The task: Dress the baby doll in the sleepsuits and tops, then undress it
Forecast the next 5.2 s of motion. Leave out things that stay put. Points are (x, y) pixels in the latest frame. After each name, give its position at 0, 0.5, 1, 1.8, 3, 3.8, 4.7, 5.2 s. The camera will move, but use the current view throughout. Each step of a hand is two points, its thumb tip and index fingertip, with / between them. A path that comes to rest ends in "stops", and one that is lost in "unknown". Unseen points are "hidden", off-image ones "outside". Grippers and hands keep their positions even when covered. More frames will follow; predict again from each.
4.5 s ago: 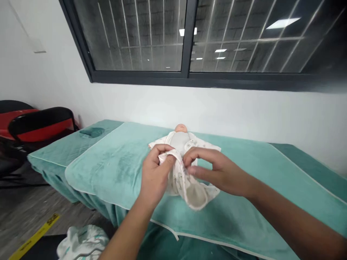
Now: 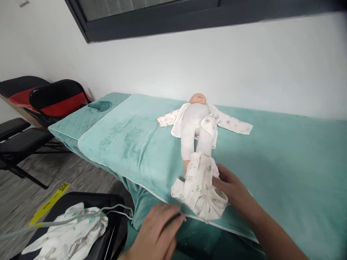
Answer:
white printed baby pants: (201, 188) (212, 175) (208, 180) (195, 182) (184, 227) (193, 190) (201, 184) (204, 178)
left hand: (169, 233)/(182, 221) (193, 158)/(194, 161) (201, 154)/(191, 156) (203, 141)/(205, 140) (188, 230)/(191, 222) (202, 177)/(205, 163) (213, 164)/(211, 158) (216, 142)/(212, 144)
right hand: (207, 177)/(202, 171) (231, 150)/(228, 151) (223, 132)/(222, 147) (198, 155)/(192, 157) (206, 234)/(209, 228) (215, 168)/(217, 170) (216, 156)/(209, 151) (218, 151)/(210, 146)

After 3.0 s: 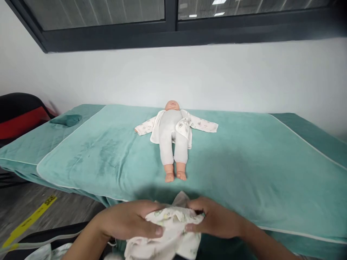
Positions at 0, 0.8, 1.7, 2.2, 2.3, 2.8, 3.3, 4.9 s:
white printed baby pants: (165, 233) (174, 194) (180, 186) (182, 180) (182, 182) (176, 172) (176, 166) (171, 155)
left hand: (166, 233)/(171, 225) (178, 179)/(181, 165) (185, 166)/(186, 160) (186, 145)/(186, 147) (187, 151)/(187, 151) (184, 136)/(182, 138) (181, 129)/(179, 132) (169, 140)/(171, 137)
right hand: (186, 232)/(190, 226) (191, 168)/(193, 170) (191, 158)/(185, 153) (191, 153)/(185, 149) (191, 155)/(185, 148) (190, 151)/(188, 151) (192, 139)/(192, 139) (171, 127)/(165, 133)

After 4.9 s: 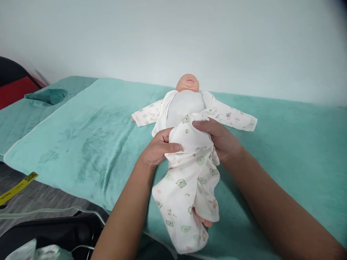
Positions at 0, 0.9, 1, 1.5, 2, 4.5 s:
white printed baby pants: (187, 177) (187, 177) (186, 177) (193, 179) (188, 215) (171, 196)
left hand: (185, 148)/(186, 138) (178, 136)/(184, 136) (177, 133)/(184, 134) (190, 160)/(188, 152) unknown
right hand: (192, 124)/(177, 131) (188, 172)/(177, 157) (189, 164)/(174, 148) (182, 156)/(179, 150) (187, 174)/(200, 170) (165, 169)/(180, 169)

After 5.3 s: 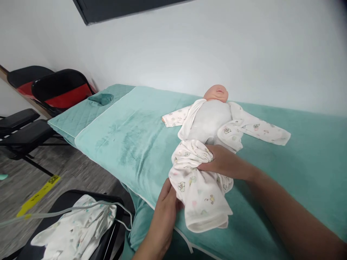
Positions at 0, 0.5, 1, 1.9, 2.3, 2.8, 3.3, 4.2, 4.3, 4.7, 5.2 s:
white printed baby pants: (198, 184) (193, 182) (192, 189) (190, 181) (192, 179) (195, 181) (195, 173) (194, 171) (194, 171) (197, 172) (196, 175)
white printed baby top: (235, 128) (235, 128) (235, 128) (235, 128) (235, 128) (235, 128) (235, 128) (235, 128) (235, 128) (236, 121) (248, 132)
left hand: (177, 178)/(182, 173) (183, 166)/(176, 161) (176, 193)/(181, 188) unknown
right hand: (195, 166)/(192, 158) (193, 169)/(190, 156) (196, 174)/(199, 165) (198, 170)/(197, 165) (202, 158)/(197, 153) (200, 159)/(193, 152) (205, 155)/(204, 154) (203, 157)/(200, 153) (203, 156)/(200, 152) (224, 138)/(232, 130) (280, 147)/(283, 149)

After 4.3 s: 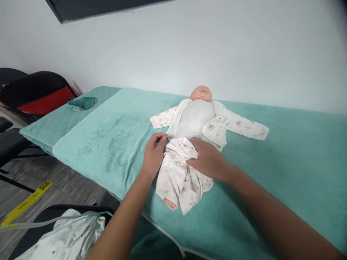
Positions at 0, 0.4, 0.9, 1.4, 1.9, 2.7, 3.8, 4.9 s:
white printed baby pants: (182, 174) (184, 175) (182, 179) (184, 178) (182, 182) (187, 189) (195, 166) (195, 163)
white printed baby top: (218, 125) (218, 121) (232, 131) (230, 133) stops
left hand: (167, 139)/(169, 142) (172, 148)/(174, 145) (174, 158)/(178, 146) (175, 152)/(176, 147) (175, 162)/(177, 153) (176, 181)/(177, 175) (179, 120)/(177, 123) (181, 112)/(179, 114)
right hand: (189, 158)/(187, 154) (208, 138)/(216, 130) (260, 143)/(263, 145) (211, 172)/(212, 171) (206, 183)/(212, 180) (218, 172)/(217, 158) (221, 133)/(220, 131) (217, 120)/(217, 120)

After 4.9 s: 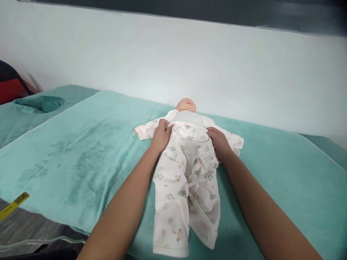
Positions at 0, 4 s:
baby doll: (187, 121) (197, 118)
left hand: (172, 124)/(170, 126) (178, 132)/(174, 129)

